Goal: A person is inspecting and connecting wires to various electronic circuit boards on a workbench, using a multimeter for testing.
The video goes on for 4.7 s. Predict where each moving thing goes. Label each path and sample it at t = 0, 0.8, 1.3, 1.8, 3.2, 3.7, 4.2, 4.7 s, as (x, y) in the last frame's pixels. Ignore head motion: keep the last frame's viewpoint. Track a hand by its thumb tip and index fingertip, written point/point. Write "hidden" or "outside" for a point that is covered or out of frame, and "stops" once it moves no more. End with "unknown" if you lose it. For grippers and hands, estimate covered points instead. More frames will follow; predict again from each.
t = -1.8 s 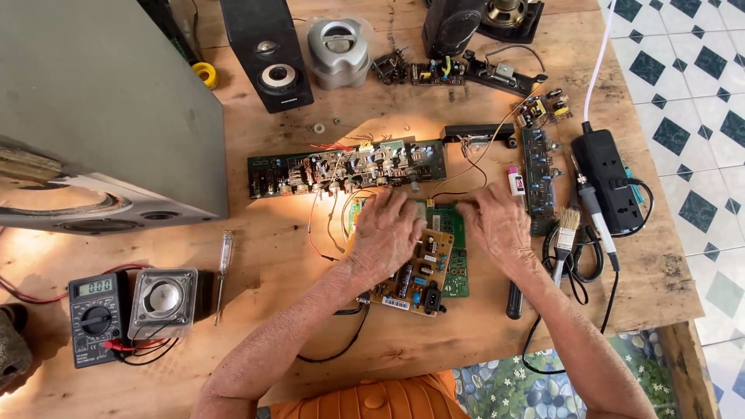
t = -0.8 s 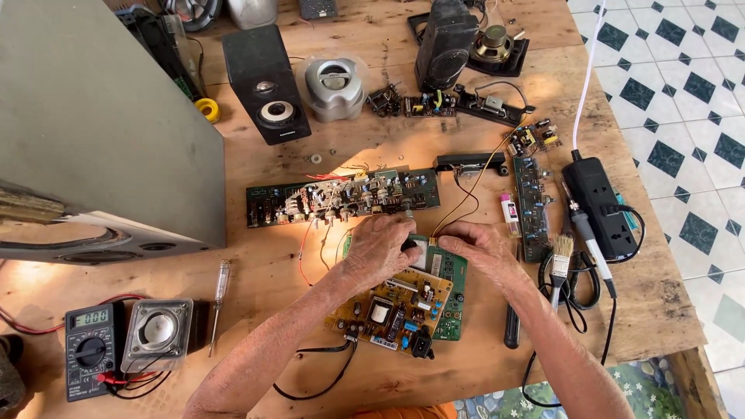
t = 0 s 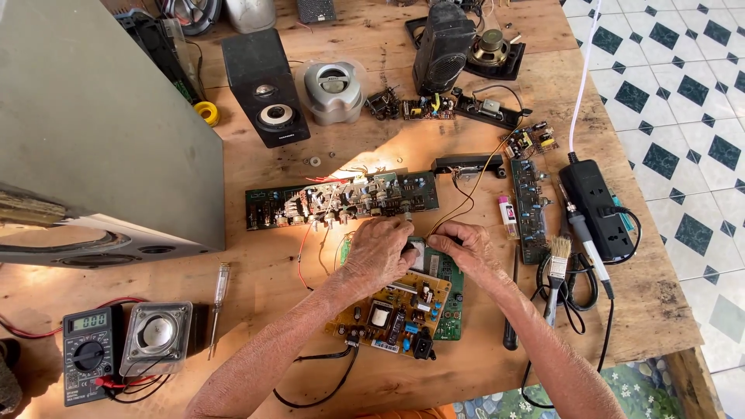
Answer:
yellow power supply circuit board: (391, 312) (391, 312) (391, 312) (391, 312) (410, 302) (381, 234) (378, 233) (367, 229)
green main circuit board: (438, 277) (437, 278) (439, 277) (439, 276) (451, 281) (414, 247) (405, 261) (399, 253)
left hand: (415, 254)/(408, 239) (413, 256)/(410, 240) (413, 254)/(413, 244) (410, 253)/(413, 239) (434, 261)/(427, 221) (367, 322)/(357, 315) (375, 331)/(360, 272) (350, 310)/(322, 289)
right hand: (427, 237)/(431, 245) (422, 233)/(436, 252) (427, 225)/(431, 239) (426, 239)/(431, 247) (460, 246)/(454, 248) (459, 250)/(449, 251) (439, 267)/(437, 266) (460, 276)/(460, 266)

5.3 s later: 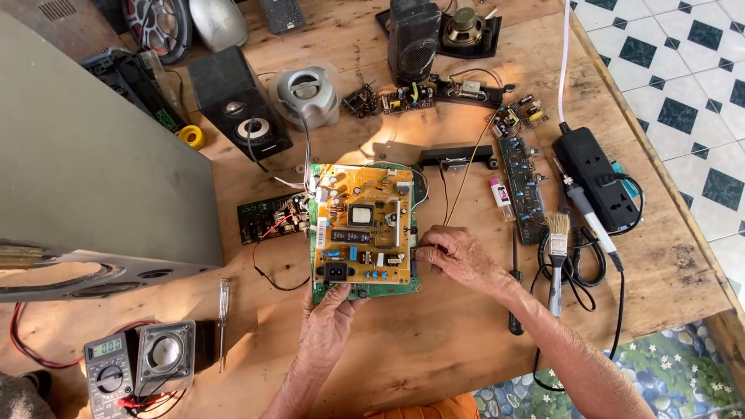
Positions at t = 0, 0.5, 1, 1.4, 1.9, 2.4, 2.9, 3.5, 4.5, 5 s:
yellow power supply circuit board: (363, 225) (361, 235) (358, 230) (366, 154) (353, 158) (364, 142) stops
green main circuit board: (370, 239) (368, 249) (359, 270) (360, 253) (362, 258) (359, 264) (358, 216) (358, 205) (354, 220) (353, 250)
left hand: (345, 288)/(330, 276) (353, 295)/(338, 272) (348, 302)/(317, 280) (354, 311)/(334, 275) (354, 319)/(335, 286) (353, 335)/(315, 295) (324, 286)/(313, 255) (341, 274)/(308, 249) (323, 294)/(351, 271) (321, 294)/(332, 260)
right hand: (419, 250)/(425, 260) (408, 261)/(417, 277) (421, 250)/(414, 243) (420, 169)/(414, 167) (396, 181)/(396, 185) (426, 256)/(423, 249) (412, 256)/(424, 268) (415, 242)/(415, 253) (413, 239)/(414, 245) (416, 257)/(422, 258)

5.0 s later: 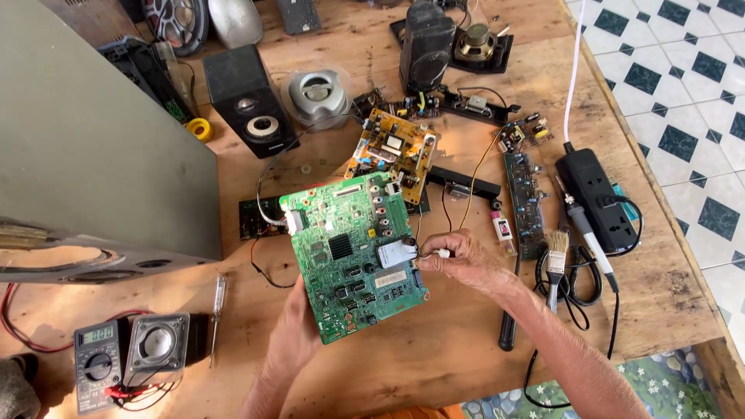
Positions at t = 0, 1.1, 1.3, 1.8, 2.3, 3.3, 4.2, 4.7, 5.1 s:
green main circuit board: (354, 255) (359, 264) (358, 263) (355, 265) (350, 264) (370, 286) (392, 277) (386, 275) (385, 277)
left hand: (320, 297)/(333, 263) (352, 289)/(346, 285) (347, 306)/(325, 281) (348, 300)/(334, 285) (348, 291)/(341, 290) (353, 315)/(345, 296) (418, 281)/(420, 241) (424, 267)/(418, 241) (428, 261)/(418, 243)
right hand: (416, 266)/(422, 267) (428, 261)/(431, 270) (424, 258)/(428, 266) (425, 250)/(423, 258) (413, 257)/(419, 262) (440, 292)/(447, 256) (445, 280)/(454, 261) (429, 272)/(435, 264) (433, 264)/(447, 259)

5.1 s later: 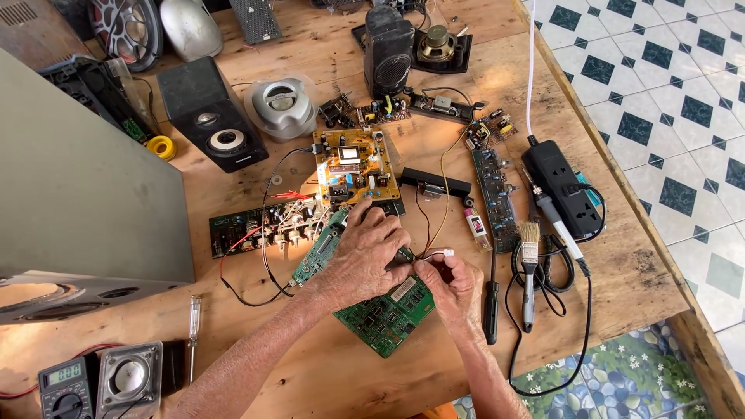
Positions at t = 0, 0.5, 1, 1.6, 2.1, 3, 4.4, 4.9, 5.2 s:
left hand: (412, 266)/(400, 249) (410, 263)/(399, 247) (413, 265)/(402, 248) (414, 265)/(400, 248) (414, 263)/(397, 249) (403, 260)/(392, 252) (406, 282)/(400, 255) (397, 291)/(405, 279) (401, 289)/(409, 279)
right hand: (417, 268)/(430, 262) (419, 253)/(423, 255) (421, 249)/(423, 258) (421, 247)/(426, 256) (418, 244)/(420, 253) (414, 242)/(418, 259) (413, 247)/(420, 251) (410, 249)/(416, 255) (411, 249)/(418, 258)

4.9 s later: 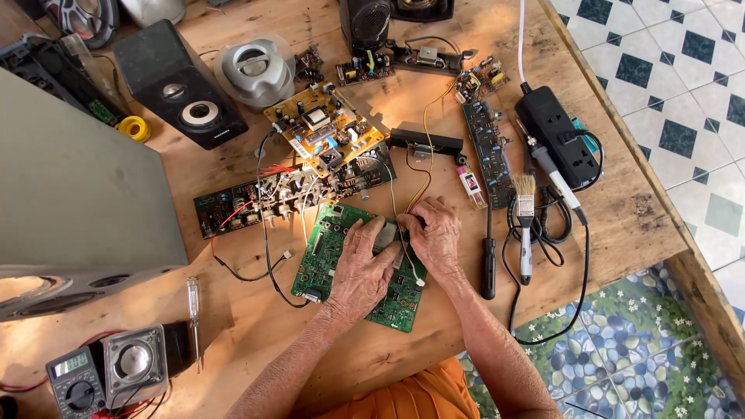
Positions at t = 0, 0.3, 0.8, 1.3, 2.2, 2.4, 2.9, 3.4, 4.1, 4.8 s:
green main circuit board: (360, 267) (363, 267) (364, 266) (359, 269) (331, 224) (331, 207) (338, 247) (347, 248) (335, 262) (327, 264)
left hand: (388, 256)/(395, 243) (392, 255)/(399, 243) (389, 258)/(398, 247) (383, 260)/(394, 249) (286, 320)/(230, 297) (336, 310)/(293, 297) (244, 246)/(242, 219) (261, 246)/(265, 246) (260, 248)/(266, 247) (278, 263)/(274, 261)
right hand: (399, 213)/(405, 219) (400, 213)/(408, 221) (402, 214)/(409, 223) (398, 217)/(407, 224) (404, 217)/(390, 216) (391, 222)/(376, 219) (408, 230)/(410, 229) (412, 226)/(408, 226) (279, 221)/(276, 204) (239, 221)/(276, 227)

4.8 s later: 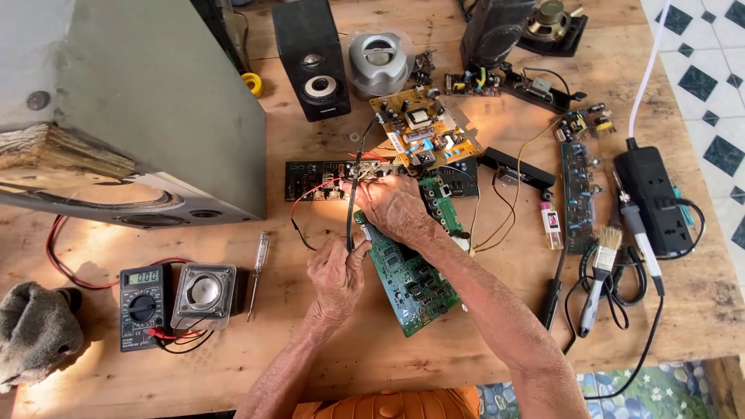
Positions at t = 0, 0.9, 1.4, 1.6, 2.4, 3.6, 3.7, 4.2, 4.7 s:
green main circuit board: (413, 256) (423, 244) (420, 247) (418, 249) (404, 217) (461, 200) (461, 202) (458, 194) (381, 195)
left hand: (368, 240)/(365, 238) (374, 236)/(371, 235) (366, 240)/(367, 242) (366, 241)/(365, 243) (373, 218)/(378, 217) (465, 171)/(442, 159) (470, 174)/(449, 162) (439, 170)/(430, 178) (339, 192)/(341, 197)
right hand: (346, 191)/(371, 207) (349, 195)/(383, 207) (345, 196)/(377, 209) (345, 194)/(378, 209) (378, 174)/(367, 153) (446, 144)/(479, 139) (446, 136)/(479, 133) (491, 77)/(497, 57) (472, 206)/(469, 169)

